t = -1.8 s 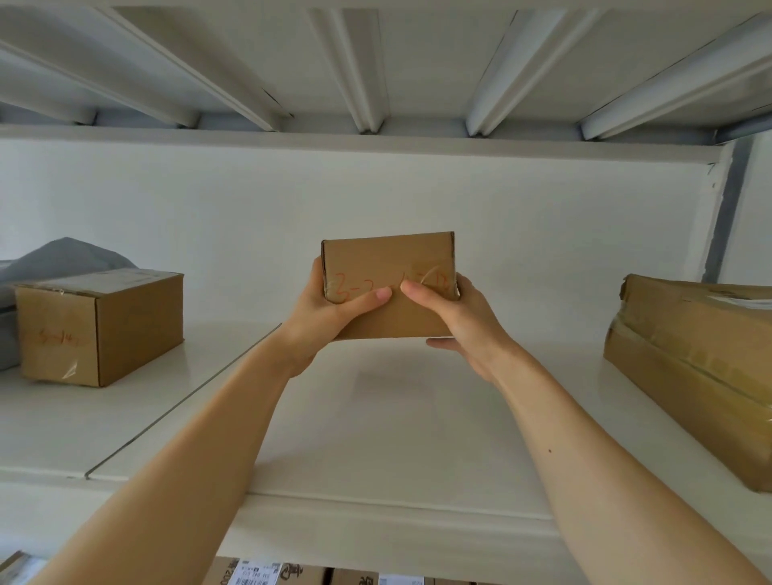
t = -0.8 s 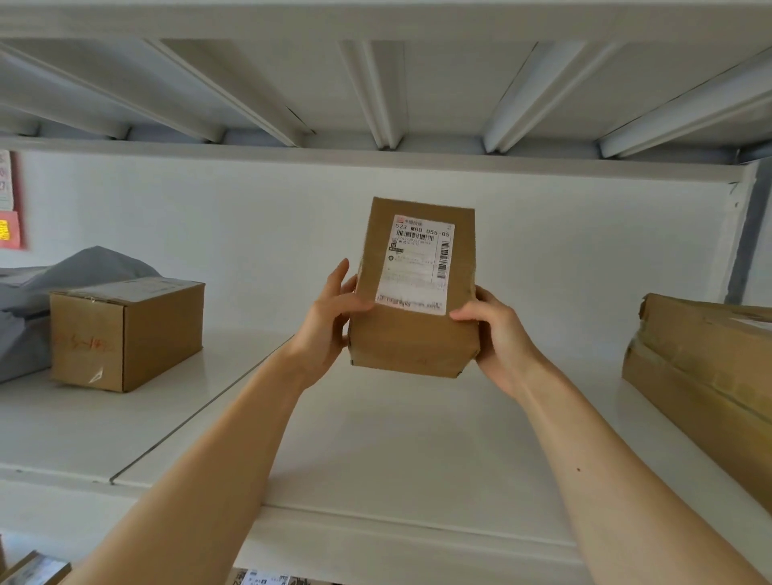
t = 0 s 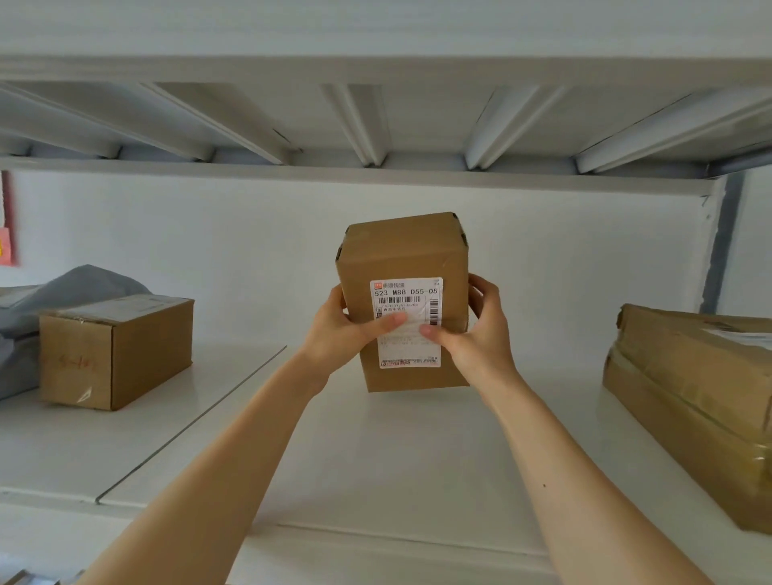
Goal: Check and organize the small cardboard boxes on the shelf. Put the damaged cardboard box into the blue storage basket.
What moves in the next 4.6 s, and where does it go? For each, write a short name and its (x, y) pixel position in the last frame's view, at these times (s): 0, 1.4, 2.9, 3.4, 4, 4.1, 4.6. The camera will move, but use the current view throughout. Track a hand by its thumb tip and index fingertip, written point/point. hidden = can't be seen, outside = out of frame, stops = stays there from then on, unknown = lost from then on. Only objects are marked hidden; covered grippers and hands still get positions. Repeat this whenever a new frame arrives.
small cardboard box with red handwriting: (405, 302) (405, 305) (235, 352) stops
left hand: (407, 314)/(374, 289) (342, 200)/(358, 266) (175, 303)/(181, 270) (355, 253)/(359, 219) (718, 300)/(658, 281) (743, 316)/(668, 304) (739, 355)/(676, 381)
right hand: (418, 326)/(458, 273) (471, 323)/(487, 261) (257, 313)/(281, 331) (406, 271)/(414, 277) outside outside outside

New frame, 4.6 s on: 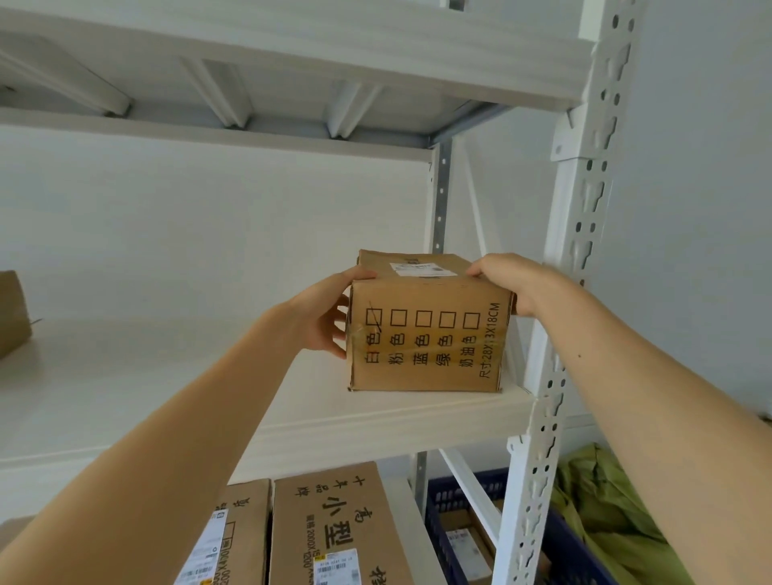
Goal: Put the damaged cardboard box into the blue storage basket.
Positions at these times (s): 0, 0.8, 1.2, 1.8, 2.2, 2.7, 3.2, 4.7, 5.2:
torn cardboard box with printed Chinese text: (428, 323) (345, 303) (321, 291) (250, 328) (223, 394) (214, 436) (167, 487) outside outside
left hand: (379, 276)/(368, 303) (272, 263)/(285, 292) (213, 239)/(242, 295) (4, 332)/(110, 342) outside/(55, 394) outside outside unknown
right hand: (467, 277)/(466, 283) (384, 258)/(382, 273) (364, 257)/(358, 267) (261, 349)/(262, 343) (194, 464)/(261, 375) outside/(209, 470) outside/(197, 535) outside outside

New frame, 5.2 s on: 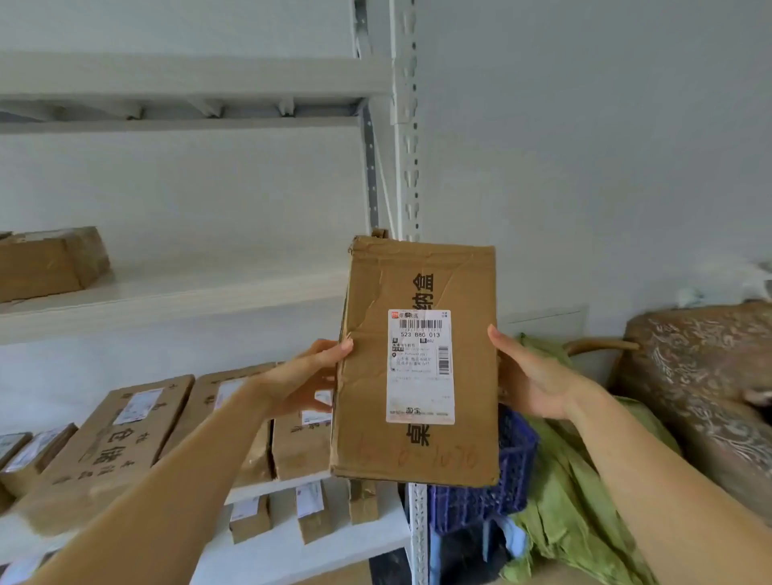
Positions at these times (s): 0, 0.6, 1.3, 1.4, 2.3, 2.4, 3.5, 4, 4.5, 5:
torn cardboard box with printed Chinese text: (417, 359) (557, 394) (510, 383) (506, 380) (473, 385) (470, 391) (459, 387) (463, 387) (468, 385) (470, 401)
left hand: (361, 348)/(355, 353) (502, 376)/(497, 408) (480, 361)/(477, 393) (480, 362)/(476, 391) (463, 394)/(462, 407) (463, 399)/(460, 416) (444, 390)/(438, 404) (452, 392)/(446, 404) (469, 393)/(466, 408) (451, 408)/(454, 426)
right hand: (479, 327)/(455, 347) (601, 352)/(574, 378) (526, 360)/(522, 377) (521, 360)/(517, 374) (475, 372)/(475, 382) (471, 376)/(472, 386) (458, 373)/(465, 375) (462, 375)/(466, 376) (459, 371)/(458, 371) (460, 386)/(458, 389)

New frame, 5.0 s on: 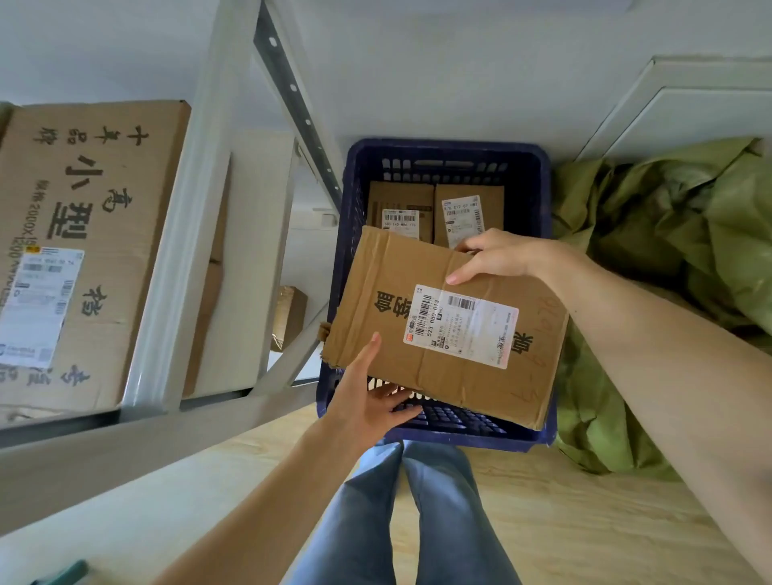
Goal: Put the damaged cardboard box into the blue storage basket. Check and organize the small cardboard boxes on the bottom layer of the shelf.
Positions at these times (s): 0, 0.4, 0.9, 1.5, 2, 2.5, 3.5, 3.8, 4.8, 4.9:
torn cardboard box with printed Chinese text: (446, 326) (440, 353) (437, 355) (427, 355) (425, 357) (420, 353) (420, 353) (420, 353) hidden hidden
left hand: (388, 338)/(391, 353) (408, 379)/(395, 380) (421, 368)/(405, 381) (418, 366)/(414, 377) (421, 372)/(416, 379) (401, 359)/(389, 357) outside/(177, 568) outside outside outside
right hand: (445, 281)/(449, 267) (436, 311)/(435, 293) (434, 322)/(434, 297) (423, 323)/(424, 304) (422, 327)/(422, 306) (439, 301)/(443, 289) (237, 571)/(270, 499) outside outside outside

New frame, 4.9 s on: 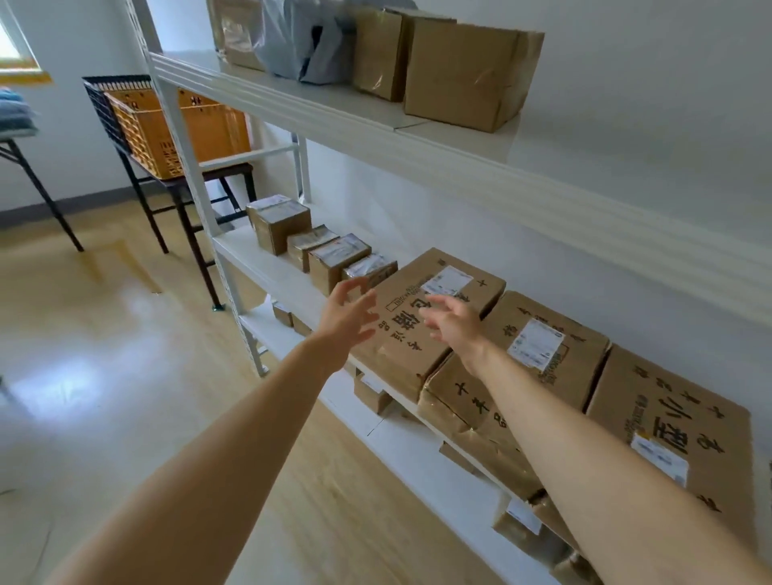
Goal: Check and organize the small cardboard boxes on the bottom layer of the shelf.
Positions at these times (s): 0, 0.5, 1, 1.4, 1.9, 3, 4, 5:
small taped cardboard box with white label: (265, 206) (265, 206) (265, 206) (265, 206) (264, 206) (268, 202) (251, 198) (257, 196)
left hand: (377, 294)/(369, 282) (256, 231)/(255, 223) (225, 202)/(226, 197) (222, 199)/(223, 198) (235, 193)/(236, 194) (251, 193)/(250, 196) (227, 180)/(234, 182) (230, 171)/(238, 187)
right hand: (422, 308)/(423, 297) (305, 242)/(312, 237) (271, 226)/(276, 223) (251, 203)/(258, 201) (243, 198)/(260, 199) (248, 192)/(259, 197) (236, 178)/(246, 196) (249, 197)/(244, 190)

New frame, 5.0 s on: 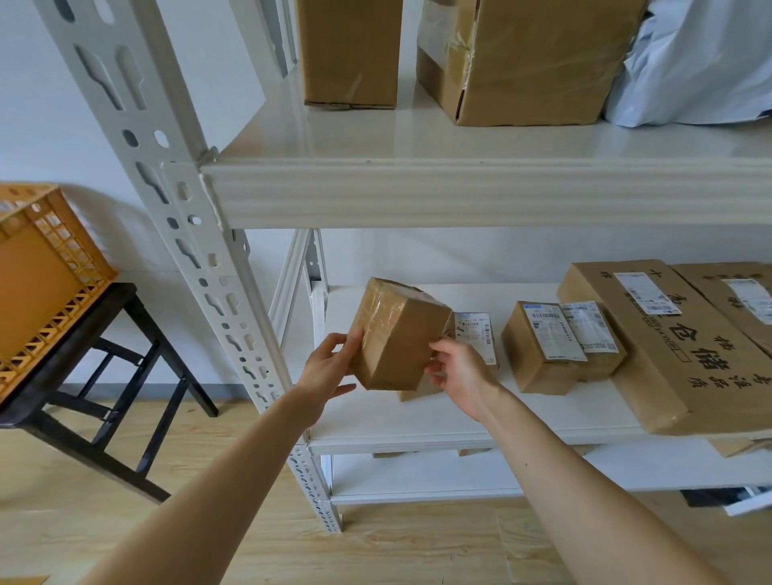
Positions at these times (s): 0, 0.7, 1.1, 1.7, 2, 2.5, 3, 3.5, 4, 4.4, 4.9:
small taped cardboard box with white label: (398, 334) (382, 337) (386, 322) (363, 337) (379, 343) (387, 362) (382, 358) (388, 362) (382, 362) (385, 364) (379, 347)
left hand: (359, 327)/(362, 342) (348, 347)/(366, 345) (333, 330)/(370, 346) (389, 331)/(360, 343) (368, 335)/(362, 349) (391, 355)/(392, 369) (365, 352)/(356, 341) (377, 348)/(357, 352) (378, 347)/(374, 330) (376, 345)/(361, 345) (370, 341)/(355, 322)
right hand: (430, 346)/(422, 343) (434, 366)/(417, 334) (409, 335)/(416, 311) (403, 339)/(392, 328) (400, 332)/(414, 338) (389, 354)/(401, 349) (394, 333)/(401, 327) (391, 347)/(406, 340) (383, 341)/(392, 339) (387, 345)/(395, 340) (378, 337)/(401, 332)

